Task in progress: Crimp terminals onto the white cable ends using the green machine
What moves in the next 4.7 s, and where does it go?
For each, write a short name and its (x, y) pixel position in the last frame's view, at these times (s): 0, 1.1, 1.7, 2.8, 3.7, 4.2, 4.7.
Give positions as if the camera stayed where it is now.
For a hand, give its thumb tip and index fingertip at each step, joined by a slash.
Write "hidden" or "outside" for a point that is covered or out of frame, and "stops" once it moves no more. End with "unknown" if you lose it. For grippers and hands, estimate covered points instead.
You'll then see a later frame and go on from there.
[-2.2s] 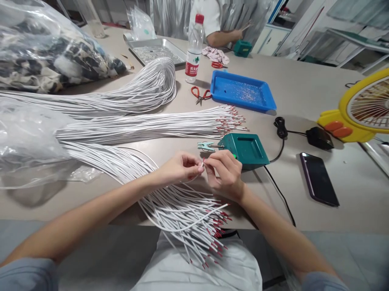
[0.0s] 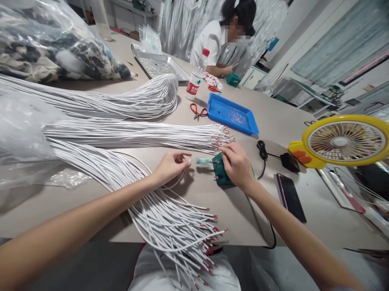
green crimping machine: (222, 170) (236, 168) stops
bundle of red-tipped white cables: (146, 202) (146, 200) (143, 199) (146, 201) (160, 206) stops
single white cable: (178, 180) (191, 217) hidden hidden hidden hidden hidden
left hand: (194, 165)/(193, 158) (211, 228)/(208, 227) (171, 286)/(195, 216) (214, 252)/(219, 224) (158, 126)/(156, 128) (244, 236)/(232, 246) (200, 176)/(195, 179)
right hand: (223, 154)/(216, 152) (193, 176)/(186, 175) (192, 177)/(184, 177) (192, 177)/(185, 176) (194, 176)/(186, 177) (195, 176)/(189, 176) (201, 170)/(195, 167)

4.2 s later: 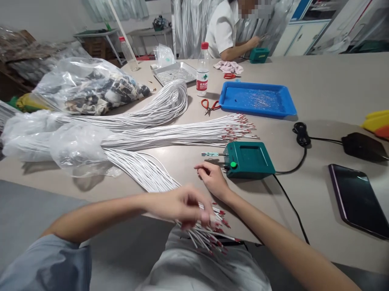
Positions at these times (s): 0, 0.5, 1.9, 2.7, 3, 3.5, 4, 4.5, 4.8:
left hand: (217, 215)/(214, 227) (199, 167)/(198, 171) (202, 175)/(194, 174) (201, 171)/(199, 170) (200, 169)/(198, 169) (201, 169)/(197, 169) (202, 172)/(199, 172) (201, 167)/(198, 170) (200, 166)/(198, 169)
right hand: (200, 168)/(195, 169) (200, 161)/(198, 160) (200, 164)/(203, 155) (201, 167)/(200, 159) (202, 166)/(198, 157) (203, 165)/(198, 161) (198, 165)/(198, 165) (200, 165)/(201, 170) (204, 162)/(200, 163)

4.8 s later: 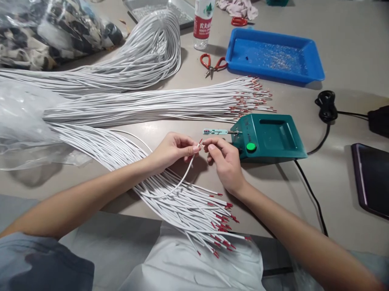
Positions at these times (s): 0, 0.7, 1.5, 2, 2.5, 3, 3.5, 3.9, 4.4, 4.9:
right hand: (209, 144)/(203, 144) (203, 148)/(203, 153) (205, 146)/(203, 135) (204, 149)/(198, 144) (205, 149)/(201, 145) (203, 145)/(202, 142) (201, 147)/(202, 150) (205, 146)/(201, 140) (206, 149)/(199, 138) (210, 147)/(200, 143)

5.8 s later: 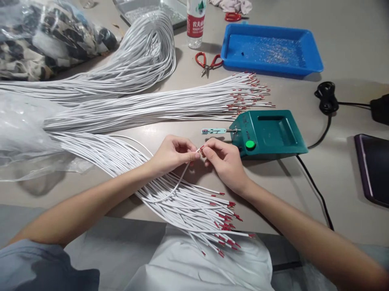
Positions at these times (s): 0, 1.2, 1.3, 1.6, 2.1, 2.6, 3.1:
single white cable: (181, 178) (179, 177) (179, 178) (184, 184) (182, 165) (181, 168) (179, 170)
left hand: (209, 157)/(197, 157) (201, 152)/(195, 159) (200, 152)/(195, 159) (204, 159)/(199, 162) (194, 139)/(198, 136) (195, 141)/(197, 132) (195, 142)/(195, 135)
right hand: (203, 147)/(202, 155) (207, 150)/(197, 143) (207, 151)/(197, 146) (205, 153)/(203, 155) (221, 136)/(212, 133) (221, 135)/(220, 127) (216, 138)/(216, 139)

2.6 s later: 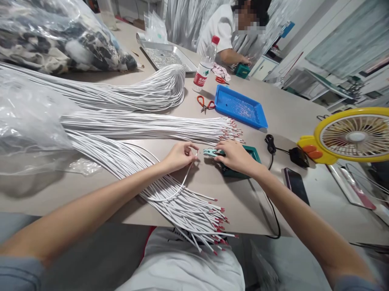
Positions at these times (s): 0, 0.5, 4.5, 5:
green crimping machine: (244, 161) (243, 163) (224, 138) (224, 138)
right hand: (215, 157)/(214, 151) (212, 158)/(211, 159) unknown

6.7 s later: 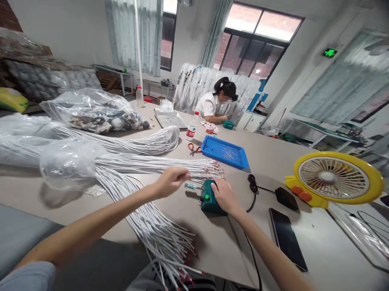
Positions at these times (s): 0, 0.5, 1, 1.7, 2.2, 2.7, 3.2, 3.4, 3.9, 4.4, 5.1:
green crimping machine: (213, 198) (224, 196) (228, 193) stops
left hand: (191, 174)/(188, 182) (196, 186)/(199, 188) (194, 190)/(192, 192) (193, 192)/(187, 193) (192, 191)/(187, 192) (192, 193)/(187, 193) (193, 191)/(188, 192) (193, 191)/(188, 192) (192, 190)/(189, 193) stops
right hand: (215, 181)/(212, 176) (223, 181)/(219, 179) (194, 187)/(193, 182) (191, 189)/(190, 184) (192, 189)/(192, 188) (192, 187)/(191, 190) (192, 187)/(190, 186) (191, 187)/(191, 190) (194, 186)/(192, 184) stops

